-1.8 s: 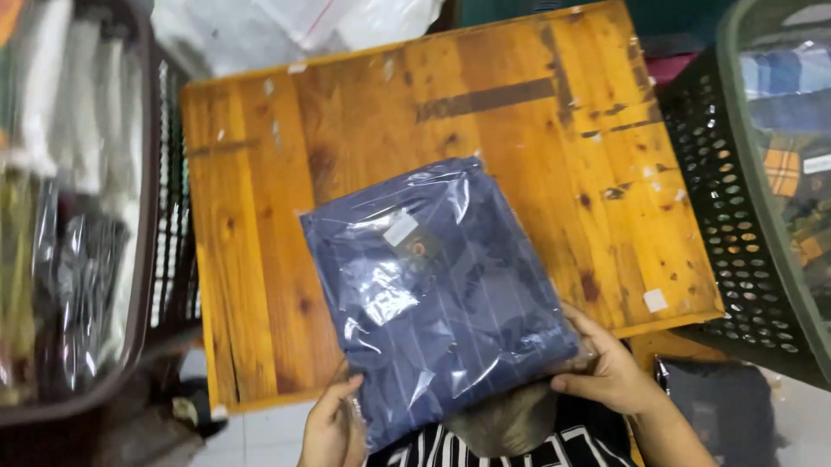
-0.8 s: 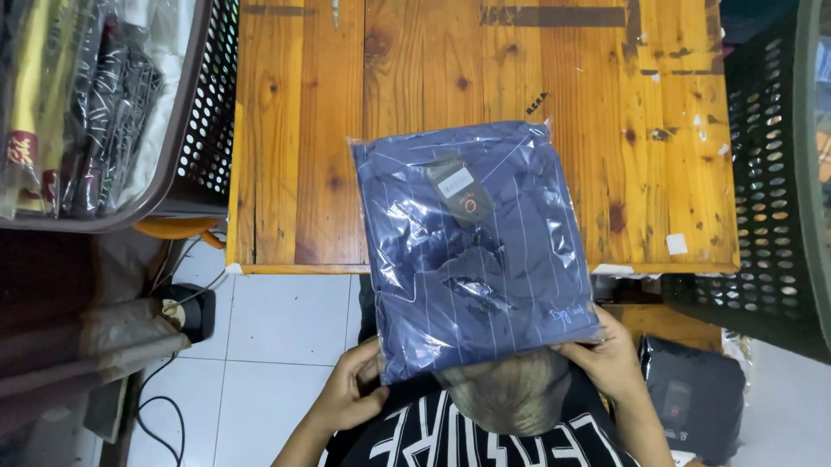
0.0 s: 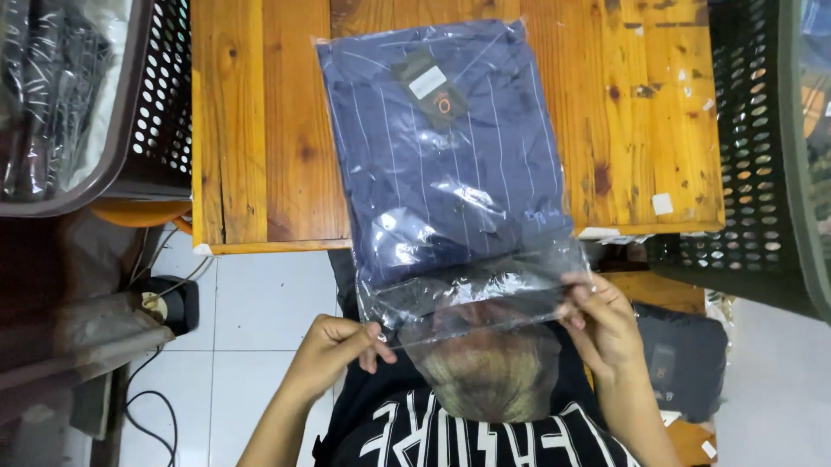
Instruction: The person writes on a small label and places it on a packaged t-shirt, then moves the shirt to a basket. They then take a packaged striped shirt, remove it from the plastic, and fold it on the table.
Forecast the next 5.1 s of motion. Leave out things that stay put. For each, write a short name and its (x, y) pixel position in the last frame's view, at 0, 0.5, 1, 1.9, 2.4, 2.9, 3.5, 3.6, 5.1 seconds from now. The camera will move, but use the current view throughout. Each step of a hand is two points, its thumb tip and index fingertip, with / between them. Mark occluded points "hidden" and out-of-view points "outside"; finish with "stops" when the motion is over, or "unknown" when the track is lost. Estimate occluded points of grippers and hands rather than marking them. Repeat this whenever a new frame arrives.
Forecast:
blue striped shirt: (444, 149) (451, 163) (458, 166) (434, 118) (539, 125) (541, 97) stops
clear plastic bag: (451, 184) (462, 193) (468, 199) (421, 113) (278, 57) outside outside (527, 2) outside
left hand: (380, 326)/(386, 356) (436, 361)/(456, 355) (383, 164)/(375, 141) (274, 6)/(278, 12) outside outside (282, 66)/(255, 59) (381, 77)/(358, 49) outside
right hand: (577, 292)/(563, 279) (527, 331)/(516, 299) (525, 267)/(509, 249) (546, 150)/(519, 141) (661, 144)/(631, 114) (540, 52)/(519, 15) (485, 62)/(472, 4) (578, 43)/outside outside

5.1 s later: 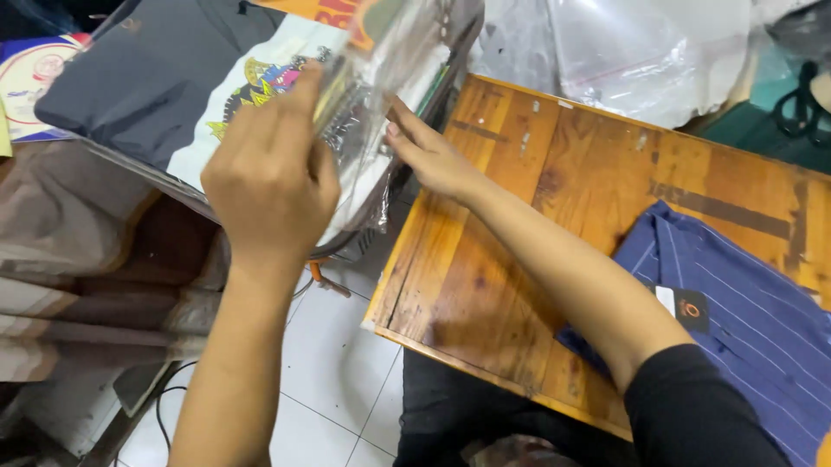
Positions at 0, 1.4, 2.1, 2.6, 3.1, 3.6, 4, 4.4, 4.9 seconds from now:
blue striped shirt: (727, 331) (727, 331) (727, 331) (710, 342) (744, 368) (688, 361) (677, 347) (670, 339) (676, 349)
clear plastic bag: (370, 110) (349, 162) stops
left hand: (293, 136)/(314, 67) (334, 120)/(317, 84) (577, 300)/(567, 271) (594, 344)/(578, 324) (452, 317)/(448, 305) (559, 404)/(571, 348) (464, 291)/(477, 280) (443, 292)/(458, 288) (445, 321)/(455, 308)
right hand: (388, 127)/(386, 91) (475, 122)/(483, 84) (628, 369)/(673, 315) (693, 372)/(678, 334) outside (799, 458)/outside (630, 403)/(650, 360) (625, 401)/(645, 363) (514, 333)/(515, 303)

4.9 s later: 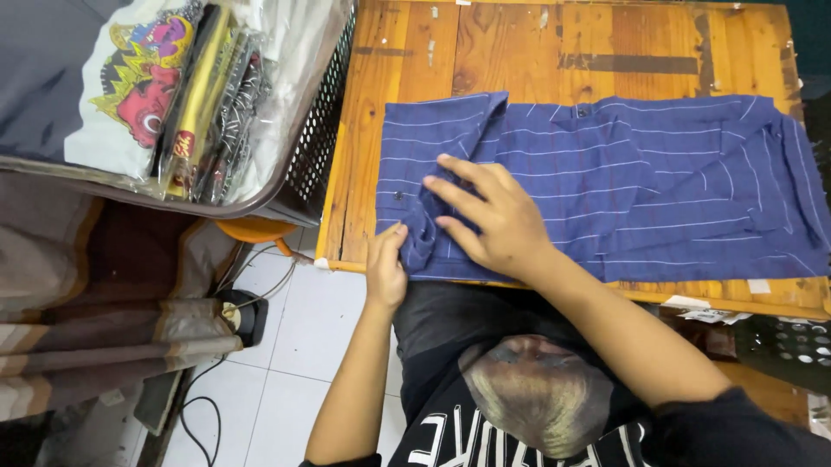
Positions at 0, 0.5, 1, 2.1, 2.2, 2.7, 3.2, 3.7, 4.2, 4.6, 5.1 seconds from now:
blue striped shirt: (591, 188) (575, 182) (585, 186) (572, 167) (571, 159) (552, 141) (549, 138) (554, 141) (558, 139) (567, 150) (568, 160)
left hand: (398, 243)/(404, 229) (375, 228)/(387, 216) (367, 231)/(377, 223) (438, 154)/(417, 135) (444, 152)/(423, 112) (431, 155)/(432, 141) (430, 158)/(432, 145) (436, 161)/(435, 148) (417, 158)/(415, 144) (373, 158)/(365, 150) (370, 151)/(360, 141)
right hand: (436, 214)/(425, 183) (473, 234)/(476, 242) (476, 228)/(473, 228) (456, 142)/(455, 148) (455, 143)/(458, 149) (460, 136)/(465, 152) (458, 132)/(463, 152) (458, 134)/(461, 153) (464, 124)/(448, 128) (479, 108)/(473, 97) (498, 92)/(496, 83)

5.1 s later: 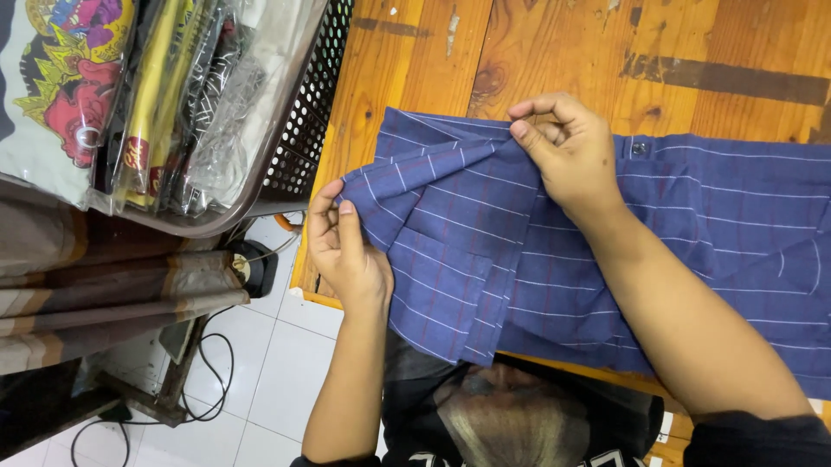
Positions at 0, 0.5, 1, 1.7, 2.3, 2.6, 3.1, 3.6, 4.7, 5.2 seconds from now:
blue striped shirt: (591, 253) (591, 256) (591, 256) (593, 254) (592, 255) (594, 255) (617, 254) (582, 260) (578, 198) (547, 267)
left hand: (342, 201)/(332, 184) (334, 208)/(304, 192) (330, 209)/(300, 198) (333, 222)/(309, 231) (335, 225)/(317, 242) (329, 244)/(294, 242) (495, 271)/(466, 195) (283, 293)/(277, 261) (487, 338)/(492, 258) (283, 369)/(306, 380)
right hand: (523, 121)/(523, 106) (494, 155)/(500, 135) (515, 129)/(524, 114) (524, 154)/(514, 129) (499, 177)/(489, 162) (494, 159)/(487, 150) (516, 126)/(507, 115) (718, 283)/(794, 239) (555, 295)/(558, 236) (447, 460)/(424, 444)

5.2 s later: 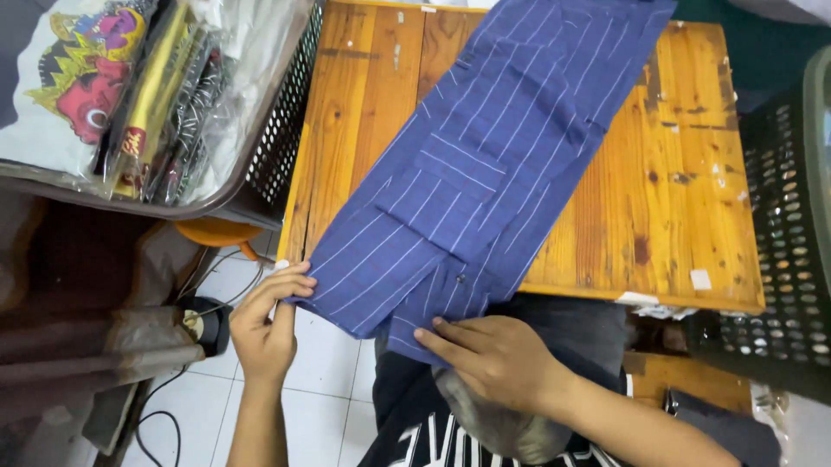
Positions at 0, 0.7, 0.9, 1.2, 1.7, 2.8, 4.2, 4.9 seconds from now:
blue striped shirt: (493, 162) (486, 165) (484, 167) (484, 171) (485, 175) (481, 177) (476, 184) (477, 186)
left hand: (287, 294)/(310, 297) (409, 288)/(422, 273) (374, 253)/(388, 242) (369, 235)/(381, 226) (505, 335)/(470, 271) (502, 318)/(518, 295) (497, 313)/(500, 305) (492, 305)/(482, 280)
right hand: (443, 358)/(422, 335) (492, 330)/(486, 318) (511, 315)/(534, 320) (589, 280)/(578, 294) (495, 339)/(491, 324) (520, 308)/(517, 312) (507, 305)/(500, 309) (522, 309)/(529, 294)

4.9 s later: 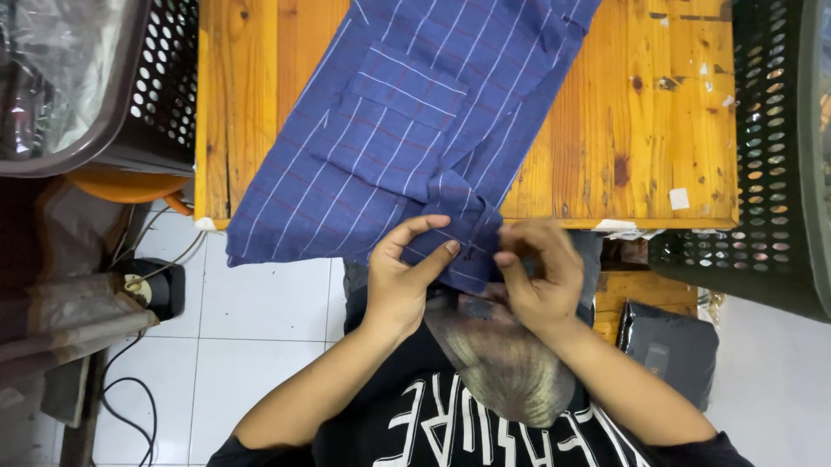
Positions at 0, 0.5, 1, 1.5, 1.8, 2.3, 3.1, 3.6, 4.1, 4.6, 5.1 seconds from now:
left hand: (462, 248)/(448, 219) (445, 242)/(432, 214) (446, 238)/(441, 220) (456, 251)/(452, 225) (443, 248)/(451, 231) (400, 236)/(398, 221) (471, 243)/(416, 219) (366, 220)/(376, 241) (372, 224)/(383, 226) (373, 221)/(400, 220) (372, 225)/(378, 244)
right hand: (496, 251)/(503, 233) (470, 251)/(473, 239) (471, 252)/(464, 248) (462, 240)/(465, 238) (472, 245)/(466, 244) (543, 221)/(542, 232) (514, 244)/(534, 204) (525, 227)/(540, 194) (532, 219)/(539, 180) (475, 214)/(482, 180) (433, 188)/(428, 200)

